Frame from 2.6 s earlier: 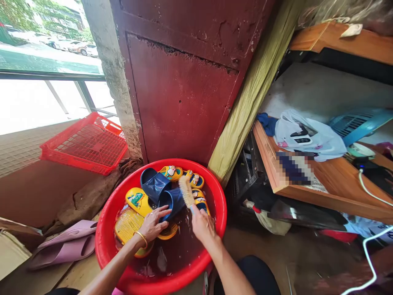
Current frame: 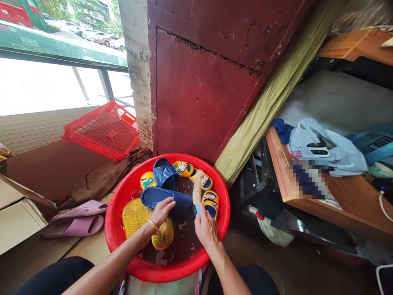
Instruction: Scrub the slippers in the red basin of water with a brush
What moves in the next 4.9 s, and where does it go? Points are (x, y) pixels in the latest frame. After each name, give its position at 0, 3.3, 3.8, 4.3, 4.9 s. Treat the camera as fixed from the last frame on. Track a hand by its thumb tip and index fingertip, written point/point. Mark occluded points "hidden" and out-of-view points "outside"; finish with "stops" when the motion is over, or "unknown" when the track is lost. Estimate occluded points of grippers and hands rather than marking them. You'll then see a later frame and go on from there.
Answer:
scrub brush with blue handle: (197, 193) (206, 195) (183, 193) (193, 187) (188, 188)
dark blue slipper: hidden (166, 198) (169, 208) (166, 202) (160, 193)
right hand: (198, 219)/(196, 206) (220, 220)/(214, 208) (194, 214)/(191, 205) (202, 207)/(201, 200) (196, 213)/(197, 201)

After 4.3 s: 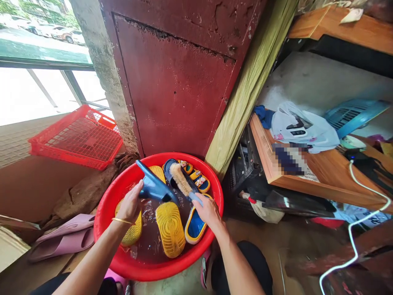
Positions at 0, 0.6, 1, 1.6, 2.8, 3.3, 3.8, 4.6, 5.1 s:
scrub brush with blue handle: (184, 184) (180, 185) (178, 190) (183, 183) (184, 179) (170, 193) (175, 189) (176, 189) (172, 192)
dark blue slipper: (155, 214) (161, 225) stops
yellow cartoon slipper with teal insole: (170, 229) (170, 229) (172, 228) (169, 218) (156, 194) (158, 195) (166, 200) (163, 192) (163, 199)
right hand: (195, 201)/(194, 194) (190, 207)/(190, 196) (189, 213)/(189, 202) (193, 205)/(194, 195) (188, 208)/(189, 194) (180, 220)/(177, 204) (183, 217)/(183, 200) (186, 211)/(184, 198) (184, 216)/(181, 205)

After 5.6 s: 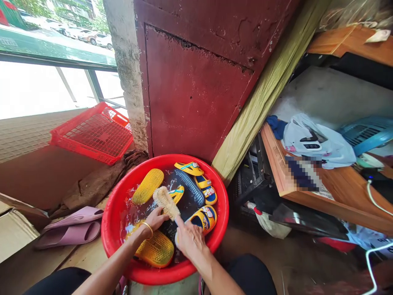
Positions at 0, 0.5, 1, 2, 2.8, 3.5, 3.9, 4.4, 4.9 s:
scrub brush with blue handle: (168, 205) (191, 195) (192, 211) (175, 203) (194, 197) (187, 184) (195, 196) (201, 180) (182, 193)
yellow cartoon slipper with teal insole: (174, 197) (171, 200) (177, 202) (180, 203) (169, 202) (171, 199) (157, 182) (174, 181) (166, 197)
left hand: (168, 218)/(171, 213) (163, 214)/(174, 205) (179, 205)/(178, 207) (177, 215)/(181, 216) (176, 202)/(176, 205) (175, 197)/(172, 204) (163, 184)/(161, 187) (181, 187)/(184, 184) (165, 209)/(168, 209)
right hand: (182, 230)/(179, 215) (198, 215)/(195, 206) (207, 234)/(200, 225) (189, 229)/(184, 214) (202, 222)/(199, 210) (197, 210)/(195, 198) (207, 218)/(204, 207) (208, 205)/(206, 194) (196, 218)/(192, 207)

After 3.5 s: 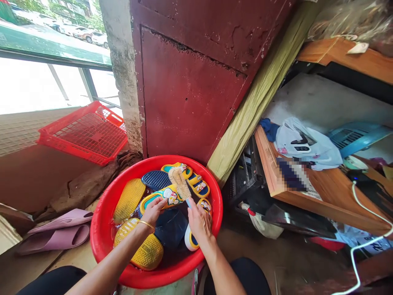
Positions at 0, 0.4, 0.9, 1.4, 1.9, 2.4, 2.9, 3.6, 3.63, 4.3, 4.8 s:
scrub brush with blue handle: (181, 185) (188, 197) (195, 181) (176, 194) (177, 208) (188, 188) (164, 201) (177, 200) (174, 205) (173, 205) (165, 200)
yellow cartoon slipper with teal insole: (163, 199) (149, 182) (166, 181) (157, 195) (162, 197) stops
yellow closed-toe slipper: (139, 244) (139, 244) (139, 244) (139, 244) (146, 248) (151, 249) (149, 251) (155, 244) (155, 241) (145, 220) (152, 224)
left hand: (168, 198)/(165, 204) (157, 184)/(154, 187) (175, 188)/(178, 185) (157, 210)/(160, 210) (141, 258)/(149, 233) (145, 263)/(152, 233) (151, 263)/(151, 241) (153, 254)/(157, 234) (153, 251)/(157, 233) (137, 207)/(144, 209) (150, 210)/(151, 214)
right hand: (190, 211)/(189, 199) (200, 219)/(197, 208) (201, 205)/(200, 195) (188, 219)/(185, 208) (194, 227)/(187, 219) (194, 206)/(192, 199) (181, 217)/(178, 209) (191, 218)/(186, 210) (190, 220)/(185, 212) (184, 226)/(179, 218) (177, 222)/(174, 212)

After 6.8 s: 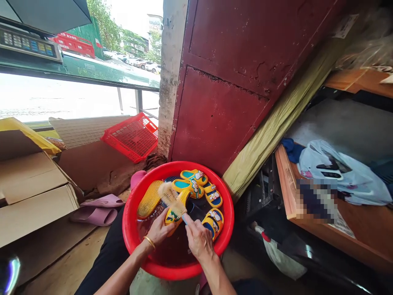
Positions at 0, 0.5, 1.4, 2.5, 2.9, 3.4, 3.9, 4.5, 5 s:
scrub brush with blue handle: (174, 202) (181, 203) (192, 204) (185, 214) (179, 212) (185, 222) (176, 209) (184, 210) (182, 223)
yellow closed-toe slipper: (177, 207) (177, 213) (174, 207) (163, 228) (163, 230) (162, 225) (165, 229) (168, 232) (170, 238)
left hand: (175, 225)/(176, 209) (169, 231)/(175, 208) (175, 218)/(167, 207) (166, 222)/(172, 214) (163, 225)/(172, 218) (158, 219)/(162, 215) unknown

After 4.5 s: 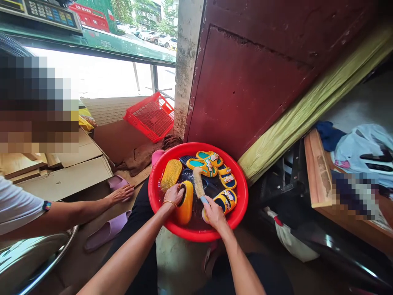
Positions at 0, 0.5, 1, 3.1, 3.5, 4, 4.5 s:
scrub brush with blue handle: (200, 187) (198, 198) (199, 188) (196, 186) (195, 193) (212, 177) (214, 179)
yellow closed-toe slipper: (184, 203) (187, 209) (187, 196) hidden (185, 196) (182, 183) (171, 171)
left hand: (182, 189)/(182, 187) (197, 204)/(191, 200) (192, 195)/(189, 193) unknown
right hand: (206, 204)/(202, 198) (207, 213)/(203, 209) (207, 206)/(204, 197) (203, 202)/(198, 197) (205, 212)/(199, 207) (217, 197)/(214, 190) (220, 199)/(217, 193)

